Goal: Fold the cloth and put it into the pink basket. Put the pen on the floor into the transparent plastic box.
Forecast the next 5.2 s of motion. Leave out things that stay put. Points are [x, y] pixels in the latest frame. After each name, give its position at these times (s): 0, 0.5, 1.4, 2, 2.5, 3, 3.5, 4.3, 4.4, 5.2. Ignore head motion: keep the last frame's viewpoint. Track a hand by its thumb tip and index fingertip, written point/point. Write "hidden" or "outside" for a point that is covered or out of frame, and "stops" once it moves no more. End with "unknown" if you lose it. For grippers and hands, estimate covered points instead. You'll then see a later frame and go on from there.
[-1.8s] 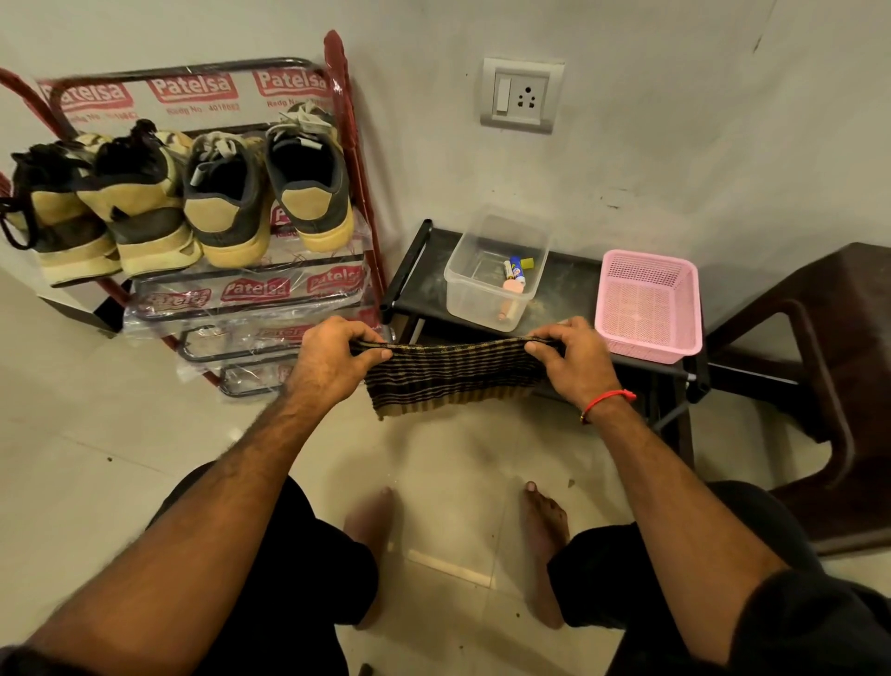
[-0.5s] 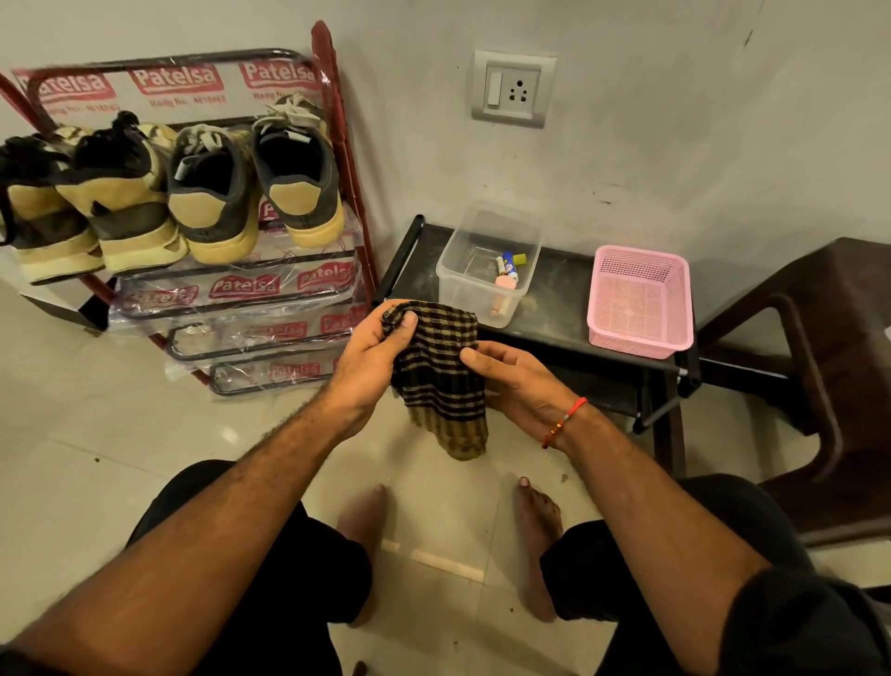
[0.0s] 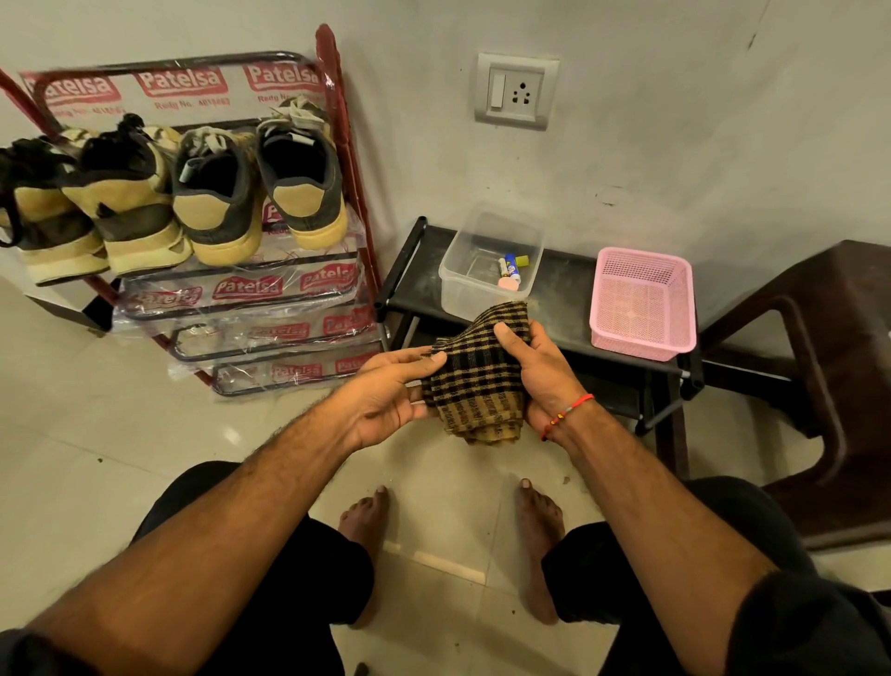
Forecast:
black and tan checked cloth: [480, 374] [477, 364] [481, 365] [670, 296] [649, 307] [630, 307] stops
left hand: [443, 362]/[450, 357] [436, 350]/[431, 324] [437, 349]/[446, 328] [538, 381]/[537, 365] [525, 386]/[529, 374] [526, 384]/[530, 367] [544, 413]/[545, 353] [834, 498]/[827, 418] [844, 514]/[835, 429] outside
right hand: [493, 331]/[495, 321] [488, 363]/[503, 324] [513, 335]/[505, 332] [691, 291]/[704, 263] [677, 304]/[683, 278] [664, 316]/[669, 302] [735, 411]/[733, 386] outside outside outside

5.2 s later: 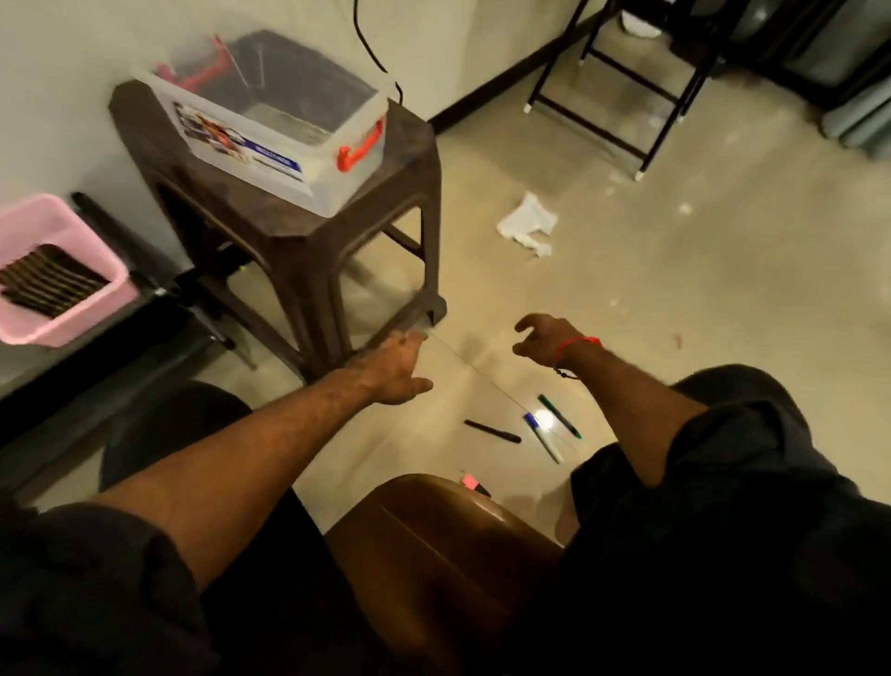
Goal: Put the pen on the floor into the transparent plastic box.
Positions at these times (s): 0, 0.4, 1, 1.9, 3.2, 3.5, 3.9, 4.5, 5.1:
thin black pen: [493, 431] [493, 431] [493, 431] [460, 321] [196, 68] hidden hidden hidden hidden
pink and black highlighter: [475, 485] [475, 485] [477, 477] [494, 380] [326, 89] [294, 94] [292, 132] stops
left hand: [431, 380]/[418, 332] [448, 410]/[444, 381] [470, 441]/[473, 415] [440, 339]/[435, 345] [210, 95]/[193, 105] [211, 63]/[206, 89] [207, 77]/[206, 88] [444, 256]/[430, 246] [483, 389]/[475, 369]
right hand: [514, 352]/[520, 334] [523, 409]/[522, 397] [467, 487]/[488, 470] [492, 382]/[485, 381] [328, 87]/[324, 84] [290, 98]/[302, 95] [326, 62]/[315, 53] [499, 255]/[483, 249] [558, 410]/[555, 398]

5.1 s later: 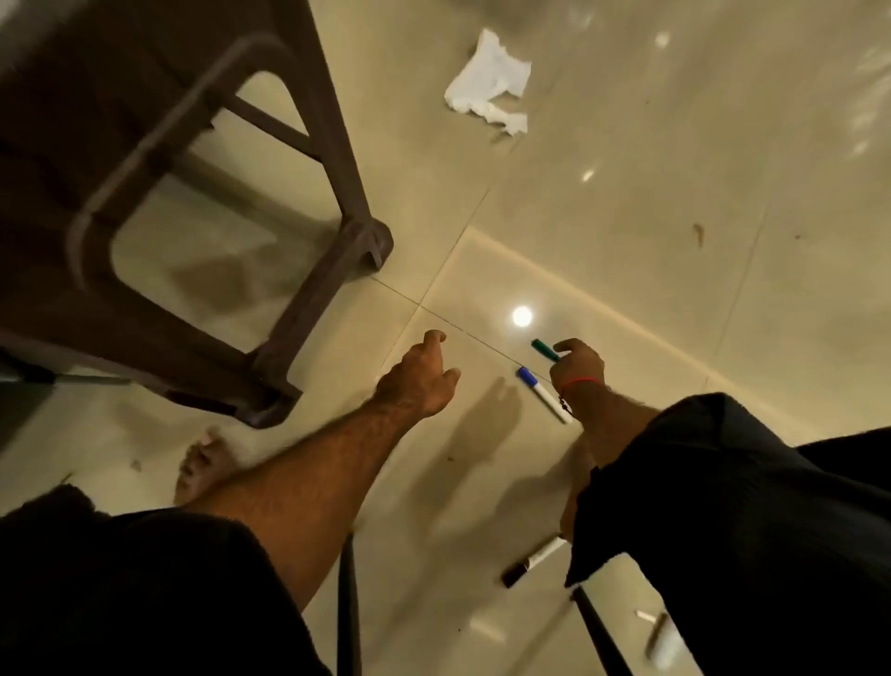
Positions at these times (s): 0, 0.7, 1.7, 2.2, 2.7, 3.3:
white marker with blue cap: [544, 394] [538, 394] [433, 165] hidden hidden hidden
green pen: [551, 354] [546, 368] [512, 88] hidden outside hidden
left hand: [459, 371]/[444, 339] [494, 403]/[512, 374] [361, 238]/[358, 235] unknown
right hand: [564, 371]/[558, 350] [551, 372]/[558, 359] [515, 118]/[505, 110] unknown

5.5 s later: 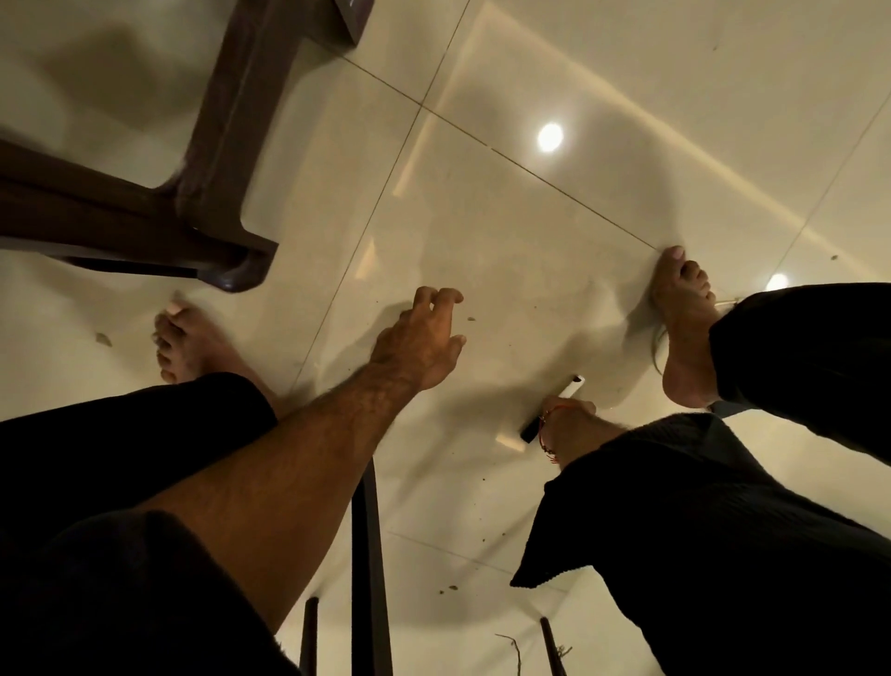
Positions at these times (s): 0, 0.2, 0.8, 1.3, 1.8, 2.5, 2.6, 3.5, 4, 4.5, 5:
white marker with black cap: [553, 407] [543, 372] [505, 63] hidden hidden hidden hidden hidden hidden hidden hidden
left hand: [460, 336]/[455, 297] [450, 327]/[443, 290] [309, 134]/[272, 38] unknown
right hand: [648, 264]/[670, 255] [664, 270]/[680, 259] [507, 84]/[487, 51] unknown

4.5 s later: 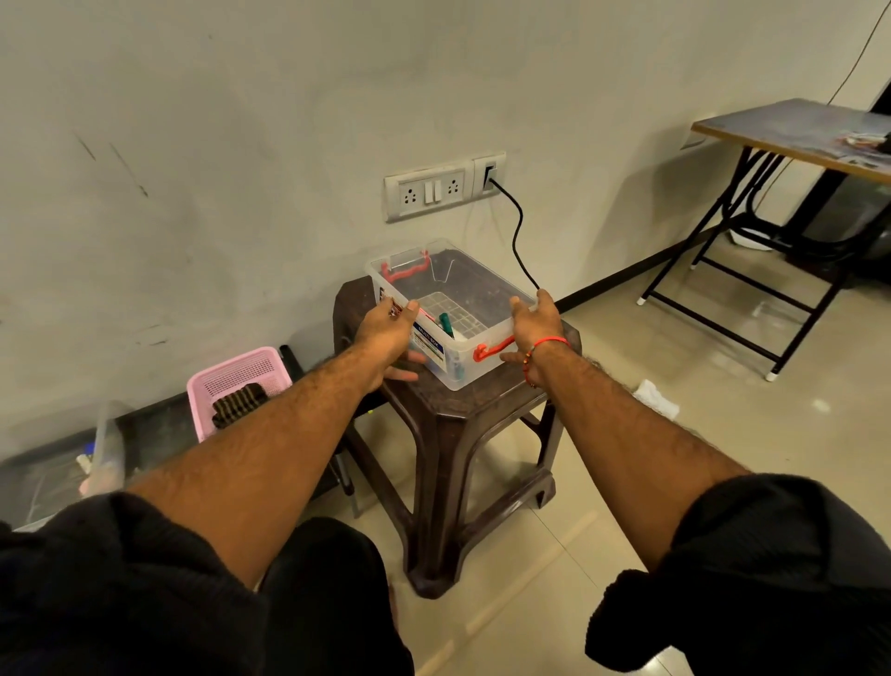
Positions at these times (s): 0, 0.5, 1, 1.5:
transparent plastic box with red handles: [452, 311] [440, 328] stops
left hand: [412, 304]/[402, 307] [309, 329]/[297, 315] [147, 412]/[145, 366] outside
right hand: [516, 305]/[541, 296] [501, 321]/[520, 292] [381, 325]/[386, 288] [190, 407]/[180, 359]

